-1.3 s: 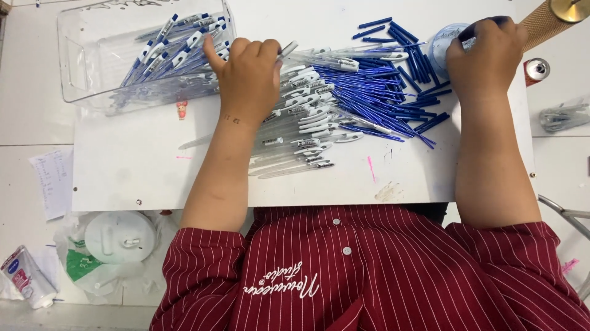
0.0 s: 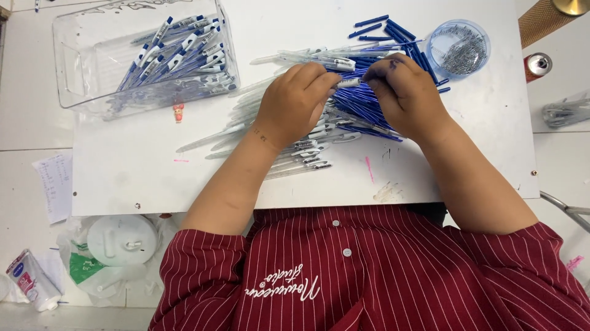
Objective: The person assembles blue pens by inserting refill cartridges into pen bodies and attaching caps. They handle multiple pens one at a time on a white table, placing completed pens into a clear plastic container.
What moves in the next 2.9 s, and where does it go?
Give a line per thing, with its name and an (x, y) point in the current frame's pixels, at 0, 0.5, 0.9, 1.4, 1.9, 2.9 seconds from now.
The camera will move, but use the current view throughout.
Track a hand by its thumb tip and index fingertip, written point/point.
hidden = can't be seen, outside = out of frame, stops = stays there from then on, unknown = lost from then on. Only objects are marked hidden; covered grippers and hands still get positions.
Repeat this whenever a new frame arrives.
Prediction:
clear pen barrel with white clip: (339, 85) (340, 84) (313, 59) (313, 58) (323, 64) (315, 58)
blue ink refill: hidden hidden hidden (389, 43) (368, 54) hidden
left hand: (327, 89)/(337, 80) (330, 91)/(338, 81) (313, 72)/(312, 56) (310, 69)/(317, 48) (318, 77)/(330, 58) (312, 70)/(317, 52)
right hand: (374, 80)/(367, 77) (371, 79)/(371, 59) (365, 88)/(363, 84) (418, 44)/(408, 37) (406, 46)/(395, 46) (399, 72)/(398, 62)

